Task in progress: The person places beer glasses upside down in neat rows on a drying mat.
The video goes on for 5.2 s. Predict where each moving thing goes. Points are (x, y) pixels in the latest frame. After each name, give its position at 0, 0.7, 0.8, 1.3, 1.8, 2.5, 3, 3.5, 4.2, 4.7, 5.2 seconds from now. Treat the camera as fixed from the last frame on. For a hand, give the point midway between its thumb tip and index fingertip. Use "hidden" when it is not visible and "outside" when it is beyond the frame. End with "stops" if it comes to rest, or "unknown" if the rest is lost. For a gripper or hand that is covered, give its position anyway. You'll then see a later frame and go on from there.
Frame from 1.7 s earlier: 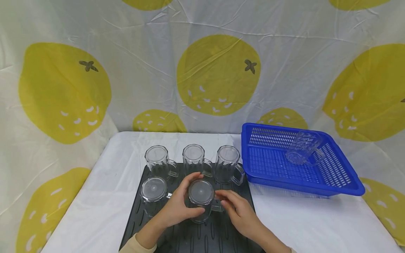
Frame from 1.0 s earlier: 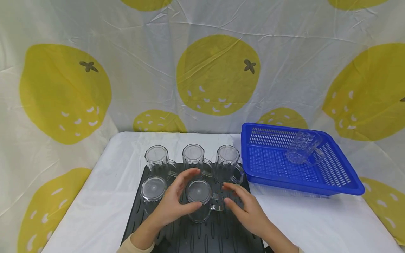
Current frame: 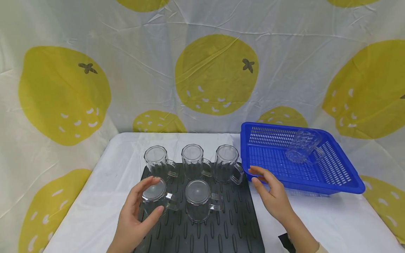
left hand: (159, 194) (143, 205) (143, 209) (147, 226) (149, 230) stops
right hand: (256, 174) (277, 163) (281, 161) (309, 149) (322, 146) (327, 143) (324, 146) (319, 151) (318, 150) (324, 147) (329, 141)

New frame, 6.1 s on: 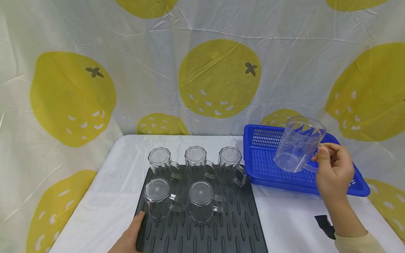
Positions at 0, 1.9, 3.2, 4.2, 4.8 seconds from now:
clear beer mug with handle: (299, 145) (247, 176) (243, 191) (233, 194) (233, 199)
right hand: (326, 146) (273, 175) (271, 195) (258, 217) (263, 219)

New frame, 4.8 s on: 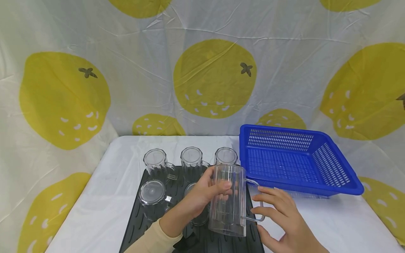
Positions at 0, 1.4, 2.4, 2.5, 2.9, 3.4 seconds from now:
clear beer mug with handle: (228, 200) (241, 200) (241, 199) (241, 199) stops
left hand: (232, 176) (244, 200) (248, 195) (248, 194) (248, 191) (248, 190)
right hand: (259, 220) (268, 201) (266, 201) (265, 200) (263, 200) (259, 201)

